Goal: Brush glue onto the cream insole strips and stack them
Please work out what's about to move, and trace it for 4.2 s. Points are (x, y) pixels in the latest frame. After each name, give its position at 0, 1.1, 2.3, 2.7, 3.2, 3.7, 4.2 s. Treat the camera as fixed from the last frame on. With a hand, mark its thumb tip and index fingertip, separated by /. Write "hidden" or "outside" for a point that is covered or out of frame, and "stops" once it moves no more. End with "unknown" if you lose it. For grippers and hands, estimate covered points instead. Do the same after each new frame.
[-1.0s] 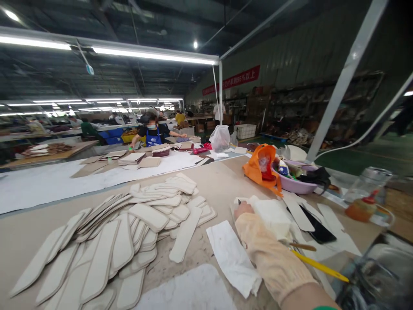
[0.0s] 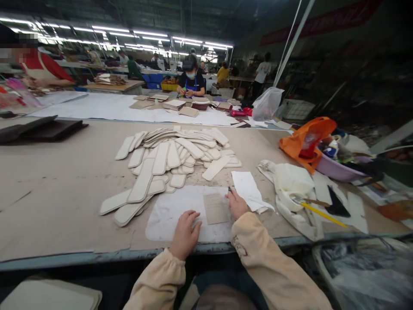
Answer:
black pen: (230, 191) (228, 193) (221, 199) stops
small beige paper card: (216, 208) (211, 206) stops
left hand: (198, 221)/(199, 213) (208, 223)/(213, 222) (209, 222)/(211, 213) unknown
right hand: (229, 193)/(227, 190) (217, 190)/(216, 194) (210, 197)/(211, 200) stops

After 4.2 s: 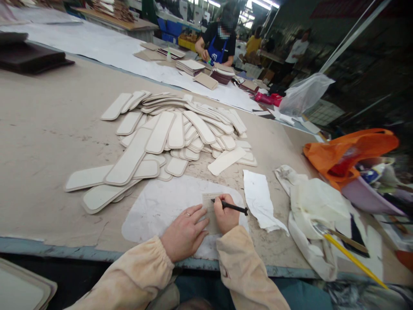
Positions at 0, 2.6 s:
black pen: (230, 206) (233, 228)
small beige paper card: (211, 210) (223, 213)
right hand: (218, 199)/(217, 202) (224, 223)/(232, 213)

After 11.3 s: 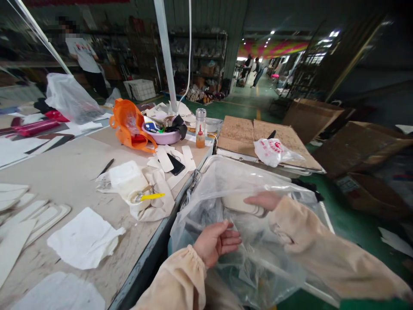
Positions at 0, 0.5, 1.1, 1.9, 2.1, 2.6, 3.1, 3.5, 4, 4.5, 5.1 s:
large clear plastic bag: (236, 237) (251, 214) stops
stack of cream insole strips: (243, 204) (244, 241) (240, 243) (233, 252) (234, 251) (231, 261) (224, 257) (229, 260) (225, 255) (223, 254) (234, 264)
left hand: (228, 221)/(234, 228) (238, 225)/(236, 220) (223, 226)/(227, 221) (224, 232)/(225, 223) (226, 236)/(231, 230) (216, 236)/(227, 235) (207, 235)/(222, 235) (220, 248)/(224, 240) (215, 238)/(222, 234) (210, 244)/(220, 241) (203, 245)/(214, 249)
right hand: (248, 203)/(248, 201) (249, 279)/(249, 237) (267, 260)/(259, 247) (252, 250)/(248, 262) (251, 243)/(255, 257) (247, 242)/(248, 248) (236, 251)/(241, 220) (255, 236)/(252, 216) (231, 265)/(224, 245) (235, 252)/(230, 235) (272, 260)/(265, 266)

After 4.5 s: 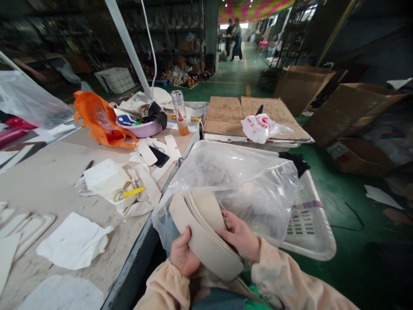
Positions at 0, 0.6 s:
stack of cream insole strips: (205, 234) (214, 242)
left hand: (192, 227)/(202, 223) (187, 229)/(198, 231)
right hand: (215, 231)/(213, 216) (246, 233)/(239, 239)

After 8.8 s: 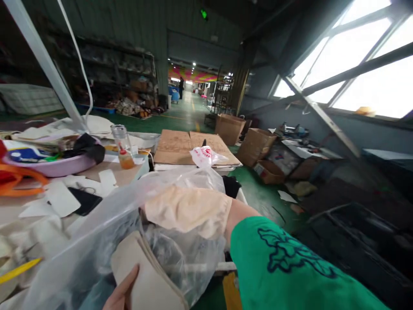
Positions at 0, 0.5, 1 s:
large clear plastic bag: hidden (174, 229) (188, 228)
stack of cream insole strips: (147, 277) (164, 294) (149, 283)
left hand: (147, 273)/(146, 264) (161, 265)/(160, 259) (131, 281)/(157, 265)

